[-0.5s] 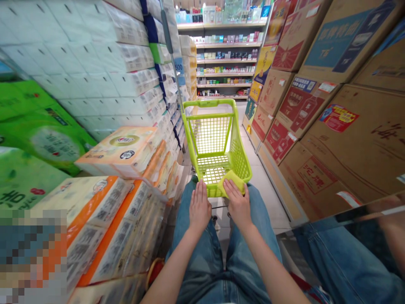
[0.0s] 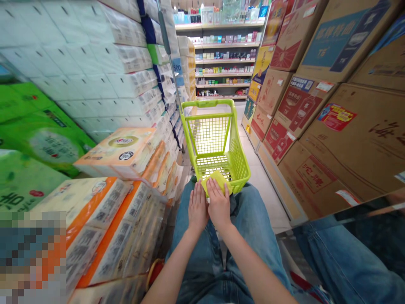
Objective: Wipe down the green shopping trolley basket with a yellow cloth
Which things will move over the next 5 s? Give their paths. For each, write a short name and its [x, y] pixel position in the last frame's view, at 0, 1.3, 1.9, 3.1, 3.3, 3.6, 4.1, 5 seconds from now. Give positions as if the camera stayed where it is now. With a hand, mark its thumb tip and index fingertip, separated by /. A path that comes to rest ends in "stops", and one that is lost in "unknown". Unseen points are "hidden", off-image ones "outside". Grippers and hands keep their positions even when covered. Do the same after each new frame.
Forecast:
yellow cloth: [215, 183] [248, 179] [244, 180] [215, 185] [229, 185] [248, 180] [226, 184] [241, 180]
right hand: [214, 196]/[207, 181] [248, 195]/[241, 176] [245, 196]/[235, 180] [215, 199]/[205, 186] [233, 198]/[221, 185] [247, 194]/[240, 177] [228, 200]/[218, 185] [241, 195]/[231, 180]

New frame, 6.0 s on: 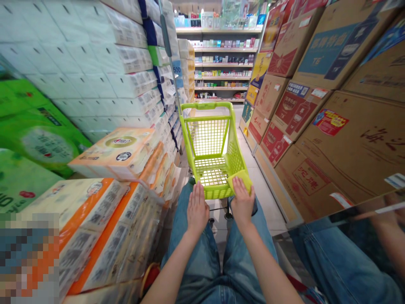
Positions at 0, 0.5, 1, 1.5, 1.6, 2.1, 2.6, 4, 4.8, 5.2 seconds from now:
yellow cloth: [239, 181] [244, 181] [213, 186] [237, 182] [220, 184] [252, 181] [215, 186] [213, 185] [214, 185] [248, 180]
right hand: [237, 195]/[231, 178] [244, 196]/[235, 180] [214, 201]/[204, 187] [236, 197]/[228, 179] [221, 200]/[212, 183] [252, 196]/[244, 179] [218, 202]/[207, 187] [215, 200]/[206, 184] [214, 199]/[206, 184] [248, 196]/[240, 180]

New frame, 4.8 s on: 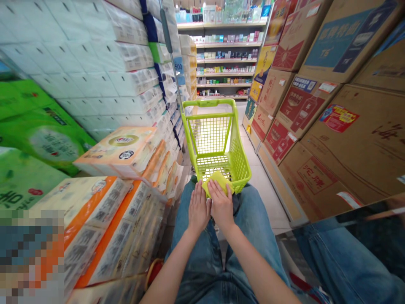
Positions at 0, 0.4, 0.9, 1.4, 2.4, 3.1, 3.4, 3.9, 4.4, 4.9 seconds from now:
yellow cloth: [216, 183] [250, 179] [215, 186] [239, 180] [213, 183] [232, 181] [217, 185] [237, 181] [241, 180] [213, 185]
right hand: [216, 198]/[208, 183] [250, 195]/[242, 179] [216, 200]/[206, 187] [238, 196]/[231, 178] [215, 198]/[207, 182] [230, 196]/[223, 179] [219, 200]/[208, 185] [235, 196]/[229, 179] [244, 196]/[233, 180] [214, 200]/[205, 185]

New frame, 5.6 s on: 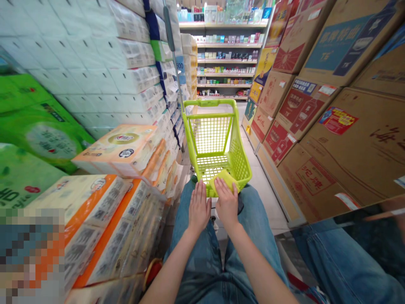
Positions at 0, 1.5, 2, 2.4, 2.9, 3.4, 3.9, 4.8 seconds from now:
yellow cloth: [224, 181] [230, 182] [250, 179] [217, 182] [251, 177] [225, 182] [223, 181] [213, 185]
right hand: [222, 196]/[214, 180] [228, 197]/[220, 180] [250, 193]/[241, 178] [218, 196]/[209, 181] [249, 190]/[241, 175] [227, 196]/[216, 182] [223, 196]/[214, 181] [213, 199]/[205, 183]

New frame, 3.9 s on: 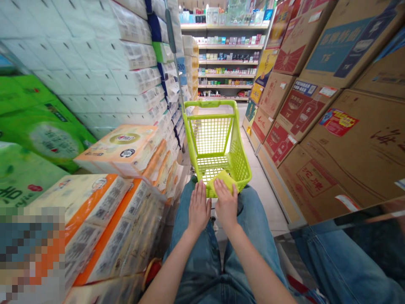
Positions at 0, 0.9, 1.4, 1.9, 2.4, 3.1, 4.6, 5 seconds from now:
yellow cloth: [223, 182] [213, 185] [249, 180] [231, 184] [217, 183] [237, 182] [237, 182] [227, 185]
right hand: [223, 197]/[214, 181] [213, 199]/[205, 184] [248, 195]/[239, 179] [233, 198]/[222, 184] [219, 198]/[210, 183] [235, 197]/[227, 180] [236, 197]/[228, 180] [230, 199]/[218, 185]

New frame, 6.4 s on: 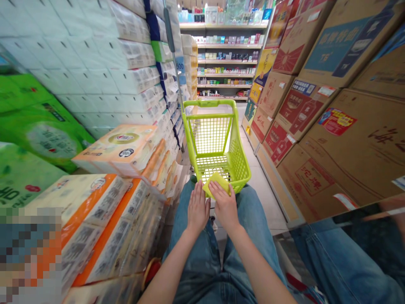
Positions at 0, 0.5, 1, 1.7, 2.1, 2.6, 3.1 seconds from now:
yellow cloth: [216, 184] [235, 182] [249, 180] [239, 181] [215, 183] [252, 175] [250, 174]
right hand: [218, 200]/[208, 185] [233, 197]/[225, 180] [249, 195]/[239, 179] [241, 196]/[230, 181] [217, 198]/[209, 182] [254, 188]/[243, 175] [251, 186]/[241, 176]

